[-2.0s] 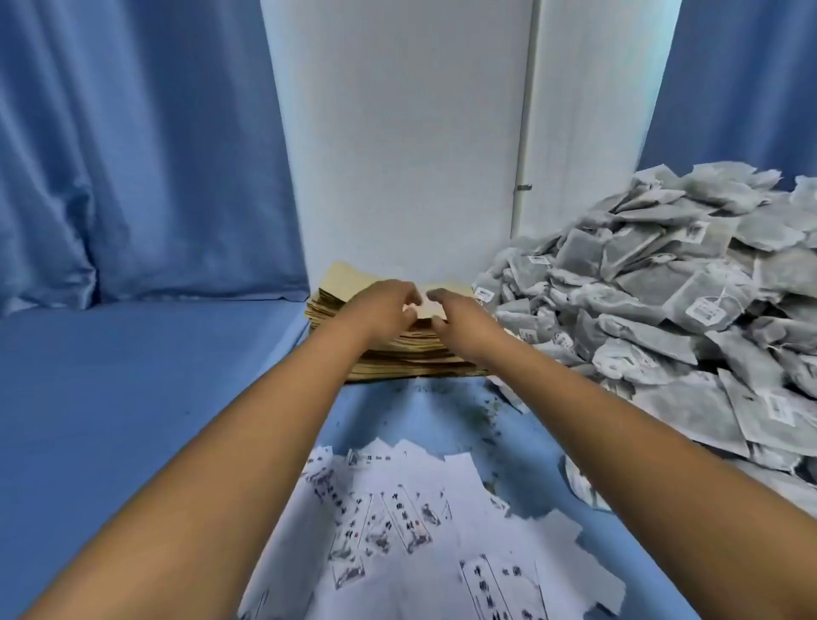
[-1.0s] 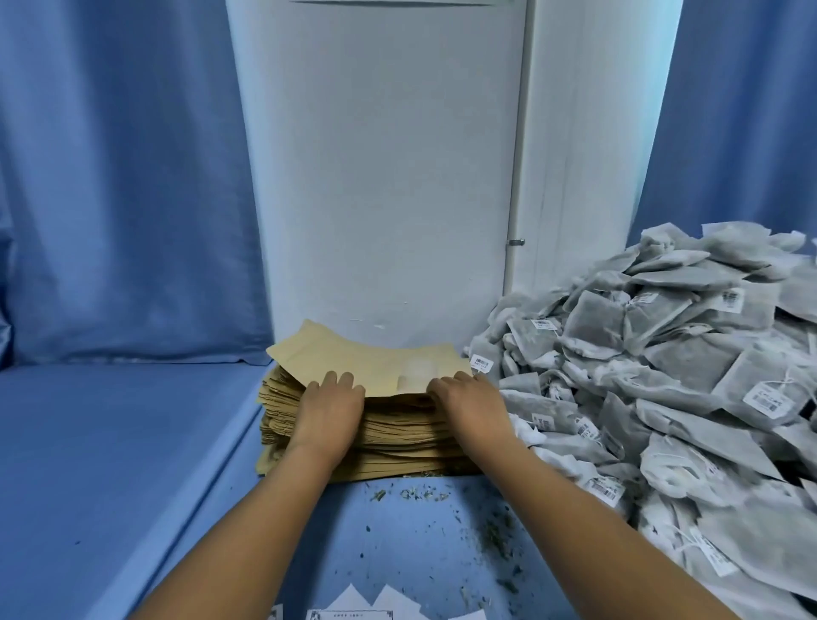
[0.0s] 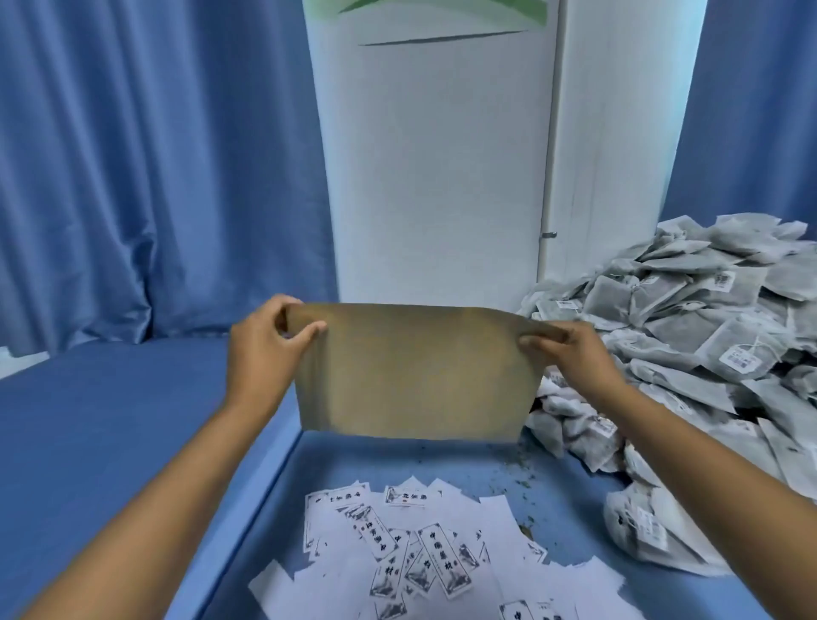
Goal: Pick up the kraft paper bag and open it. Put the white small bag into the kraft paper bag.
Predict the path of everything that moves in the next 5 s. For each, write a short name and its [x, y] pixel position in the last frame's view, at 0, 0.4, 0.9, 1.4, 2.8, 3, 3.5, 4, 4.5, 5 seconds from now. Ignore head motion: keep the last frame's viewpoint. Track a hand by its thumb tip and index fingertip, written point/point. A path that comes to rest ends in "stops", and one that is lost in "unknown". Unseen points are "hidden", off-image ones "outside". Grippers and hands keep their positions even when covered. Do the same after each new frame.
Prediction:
kraft paper bag with window: [415, 373] [440, 433] [373, 387] [386, 434] [404, 474] [406, 460] [449, 479] [430, 488] [438, 496] [430, 496]
bunch of small white sachets: [664, 531] [664, 531] [664, 531] [664, 531] [664, 531] [664, 531] [664, 531] [664, 531] [670, 490] [576, 481]
left hand: [319, 322]/[307, 319] [322, 394]/[325, 407] [413, 428]/[420, 395] [440, 513]/[438, 476] [465, 516]/[470, 506] [437, 477]/[444, 474] [507, 470]/[516, 457] [479, 460]/[493, 457] [488, 464]/[512, 454] [487, 462]/[499, 474]
right hand: [522, 340]/[516, 330] [548, 404]/[544, 408] [433, 430]/[421, 430] [441, 496]/[428, 479] [484, 515]/[508, 525] [490, 515]/[481, 528] [536, 494]/[538, 515] [623, 529]/[636, 472] [648, 499]/[664, 476] [597, 473]/[602, 447]

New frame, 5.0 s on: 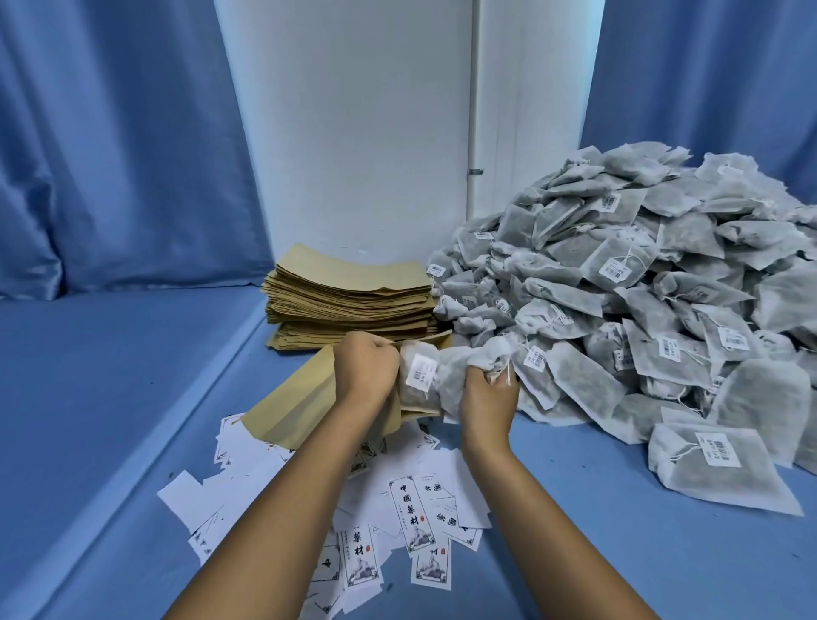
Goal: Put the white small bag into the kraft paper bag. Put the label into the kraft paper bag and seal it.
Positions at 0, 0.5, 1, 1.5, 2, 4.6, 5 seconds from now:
kraft paper bag with window: [322, 396] [327, 393] [332, 391] [338, 385] [343, 385] [292, 390] [327, 365]
bunch of small white sachets: [453, 373] [409, 364] hidden hidden hidden hidden hidden
bunch of small white sachets: [546, 381] [546, 381] [546, 381] [546, 381] [535, 356] hidden hidden
left hand: [377, 365]/[387, 374] [393, 354]/[414, 344] [377, 339]/[404, 328] [386, 342]/[411, 331] [387, 343]/[410, 328] [358, 333]/[367, 340] [321, 307]/[324, 320]
right hand: [474, 367]/[482, 347] [408, 381]/[416, 388] [409, 371]/[398, 373] [456, 344]/[444, 336] [555, 384]/[553, 354] [342, 366]/[332, 353] [402, 395]/[392, 400]

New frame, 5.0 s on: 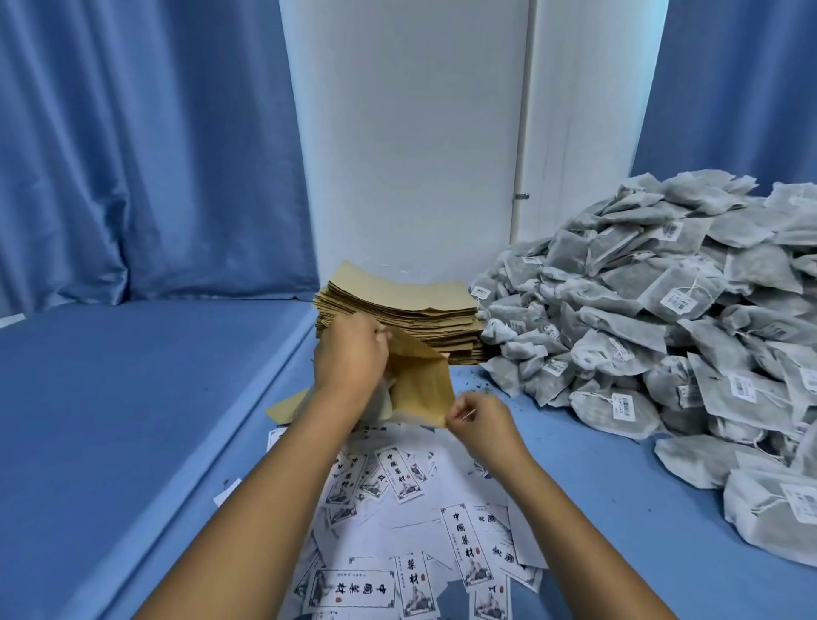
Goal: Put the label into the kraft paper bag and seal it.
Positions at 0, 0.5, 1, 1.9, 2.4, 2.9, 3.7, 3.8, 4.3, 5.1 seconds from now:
kraft paper bag with window: [383, 384] [343, 393] [360, 391] [386, 389] [385, 380] [427, 292] [415, 365] stops
white paper label: hidden [403, 483] [440, 373] hidden hidden hidden hidden hidden hidden hidden
left hand: [381, 325]/[381, 339] [343, 332]/[354, 332] [358, 332]/[363, 334] [412, 442]/[417, 408] [398, 420]/[410, 379] [414, 429]/[424, 418] [449, 415]/[463, 429] [442, 413]/[451, 418] [439, 416]/[445, 421] [400, 399]/[397, 404]
right hand: [455, 418]/[447, 424] [382, 517]/[376, 490] [467, 376]/[458, 367] [449, 403]/[434, 386] [450, 376]/[437, 369] [485, 366]/[477, 352] [471, 411]/[468, 414] [466, 412]/[463, 412] [456, 411]/[451, 413] [453, 406]/[453, 406]

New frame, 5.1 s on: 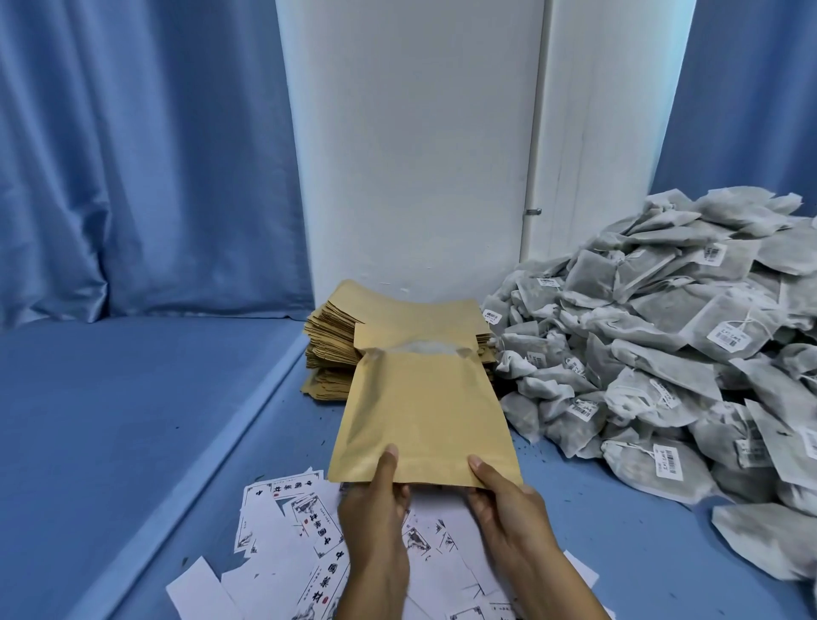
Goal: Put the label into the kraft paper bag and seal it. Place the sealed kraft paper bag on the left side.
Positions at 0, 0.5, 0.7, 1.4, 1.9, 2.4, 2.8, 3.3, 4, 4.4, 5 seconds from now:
kraft paper bag with window: [421, 404] [434, 408] [437, 411] [447, 410] [452, 412] [441, 412] [442, 401] [415, 359] [256, 363] [194, 342] [194, 342]
left hand: [403, 452]/[399, 458] [413, 461]/[405, 462] [417, 465]/[409, 465] [424, 468]/[421, 472] [416, 464]/[422, 474] [385, 465]/[410, 476] [404, 449]/[413, 453] [409, 444]/[405, 418] [242, 429]/[243, 411] [265, 358]/[239, 359] [320, 358]/[304, 325]
right hand: [466, 462]/[466, 461] [462, 463]/[466, 454] [444, 469]/[442, 463] [437, 476]/[434, 473] [436, 475]/[434, 466] [493, 456]/[490, 455] [526, 473]/[514, 462] [510, 431]/[494, 437] [375, 438]/[355, 453] [347, 365]/[330, 363] [374, 368]/[379, 334]

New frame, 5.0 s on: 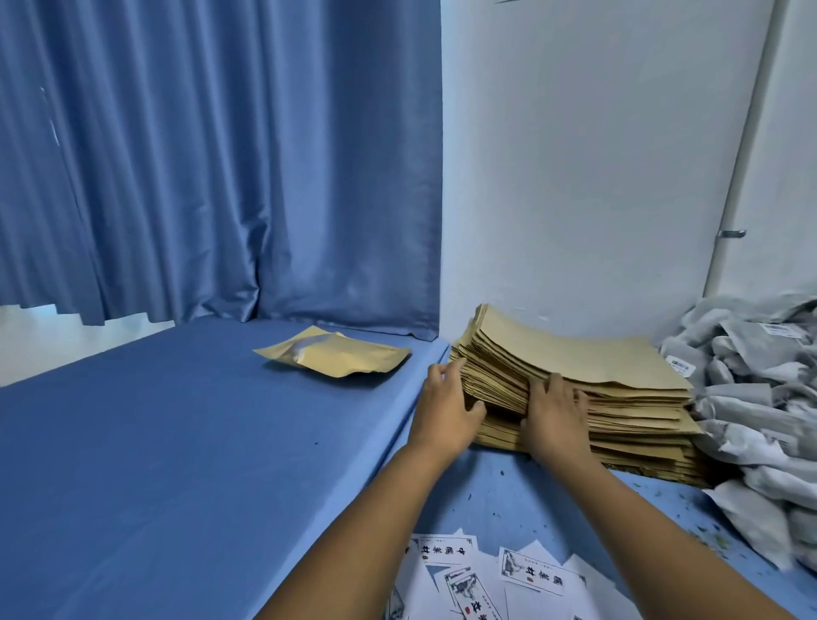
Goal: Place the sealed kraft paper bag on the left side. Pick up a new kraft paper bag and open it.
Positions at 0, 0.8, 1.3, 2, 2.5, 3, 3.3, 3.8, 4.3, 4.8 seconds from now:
kraft paper bag with window: [574, 355] [577, 359] [580, 383] [692, 518] [729, 530] [745, 535] [744, 543] [734, 539] [796, 461] [680, 593]
left hand: [476, 397]/[457, 355] [512, 401]/[517, 369] [509, 380]/[478, 376] outside/[674, 581] outside outside/[756, 613] outside outside outside outside
right hand: [532, 415]/[537, 373] [566, 399]/[560, 393] [599, 449]/[567, 433] [709, 596]/[680, 550] outside/[711, 613] outside outside outside/[701, 599] [775, 498]/[718, 444] outside

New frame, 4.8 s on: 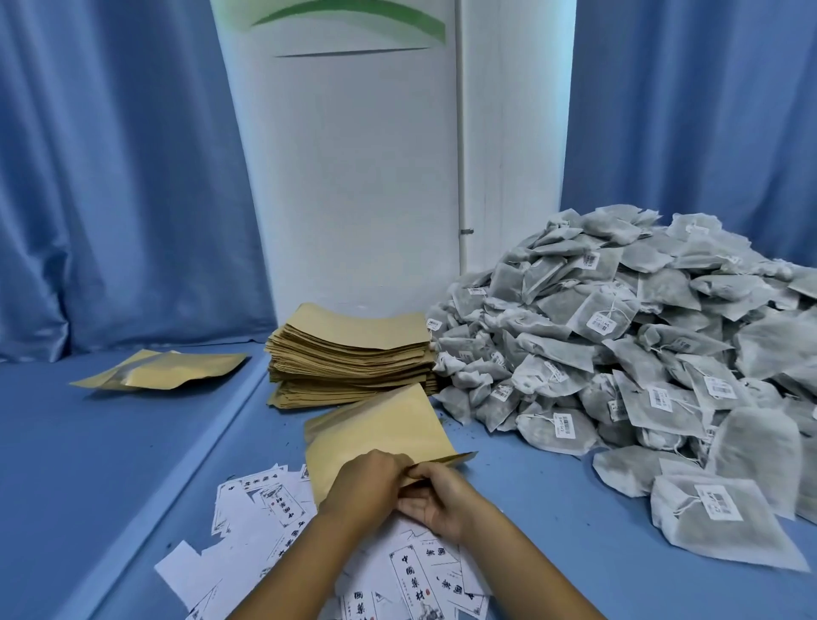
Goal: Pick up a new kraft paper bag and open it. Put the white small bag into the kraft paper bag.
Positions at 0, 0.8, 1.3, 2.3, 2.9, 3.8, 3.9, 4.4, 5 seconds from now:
kraft paper bag with window: [379, 441] [325, 375] [317, 432] [372, 447] [355, 452] [334, 450] [336, 448] [332, 458] [305, 456]
bunch of small white sachets: [546, 377] [546, 377] [546, 377] [537, 371] [469, 400] [419, 422] [418, 426] hidden hidden
left hand: [396, 474]/[408, 469] [398, 456]/[397, 445] [353, 438]/[361, 434] [431, 411]/[454, 390] [403, 386]/[421, 406] [392, 413]/[398, 408] [394, 412]/[398, 407] [399, 414]/[404, 413] [375, 408]/[376, 404]
right hand: [406, 479]/[397, 476] [413, 465]/[405, 459] [401, 470]/[396, 491] [556, 377]/[556, 347] [482, 421]/[479, 404] [405, 430]/[423, 396] [413, 431]/[416, 417] [399, 455]/[388, 443] [525, 441]/[523, 392]

